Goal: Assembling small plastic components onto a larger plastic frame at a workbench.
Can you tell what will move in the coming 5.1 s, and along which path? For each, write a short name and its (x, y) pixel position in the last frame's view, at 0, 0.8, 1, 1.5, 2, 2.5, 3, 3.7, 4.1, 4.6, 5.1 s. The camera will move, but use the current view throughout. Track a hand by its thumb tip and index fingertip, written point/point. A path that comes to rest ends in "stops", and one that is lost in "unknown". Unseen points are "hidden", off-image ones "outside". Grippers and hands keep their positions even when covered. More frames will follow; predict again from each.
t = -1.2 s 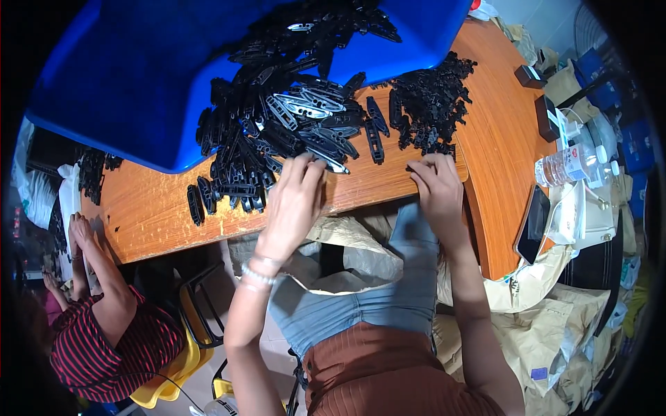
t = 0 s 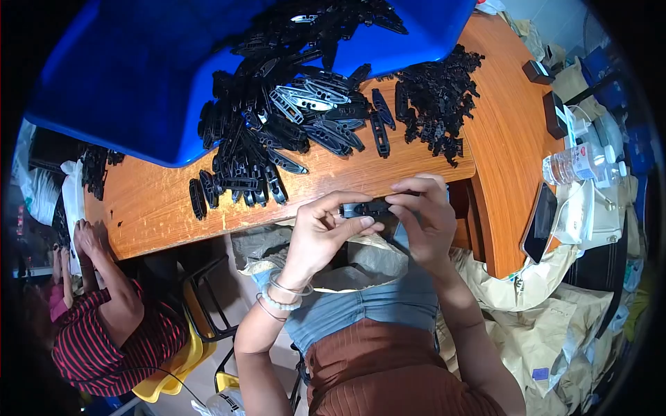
black oblong plastic frame: hidden hidden hidden hidden (313, 144) (326, 171) (335, 173) (347, 175) (346, 176) (349, 183) (346, 196)
small black plastic clip: hidden hidden hidden hidden hidden hidden hidden hidden (406, 100) (370, 168) (358, 190)
left hand: (369, 221)/(369, 203) (367, 224)/(366, 205) (362, 226)/(362, 210) (337, 195)/(334, 172) (315, 171)/(315, 153) (327, 183)/(317, 169) unknown
right hand: (395, 207)/(392, 197) (392, 212)/(387, 203) (378, 227)/(372, 210) (424, 183)/(426, 182) (436, 165)/(441, 160) (416, 143)/(419, 119) (413, 131)/(408, 116) (415, 102)/(411, 85) (415, 98)/(407, 85) (386, 164)/(378, 156) (372, 194)/(367, 182)

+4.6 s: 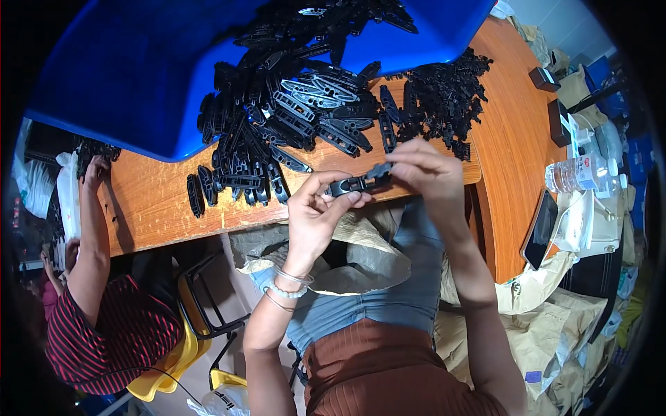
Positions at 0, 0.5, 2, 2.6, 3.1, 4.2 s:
black oblong plastic frame: (356, 184) (352, 198) (368, 205) (368, 217) hidden hidden
black oblong plastic frame: (337, 139) (337, 139) (337, 139) (337, 139) (340, 139) (378, 206)
black oblong plastic frame: (348, 132) (348, 132) (348, 132) (348, 132) (353, 133) (345, 147)
small black plastic clip: (379, 171) (366, 192) (379, 202) hidden hidden hidden
small black plastic clip: hidden hidden (416, 146) (416, 146) (418, 148) (394, 189)
left hand: (352, 195)/(349, 177) (360, 205)/(351, 188) (367, 215)/(370, 197) (368, 222)/(368, 210) (335, 154)/(338, 142) (364, 198)/(370, 187)
right hand: (395, 166)/(387, 158) (380, 196)/(376, 185) (400, 195)/(398, 186) (382, 227)/(375, 208) (417, 161)/(413, 155) (405, 190)/(398, 179)

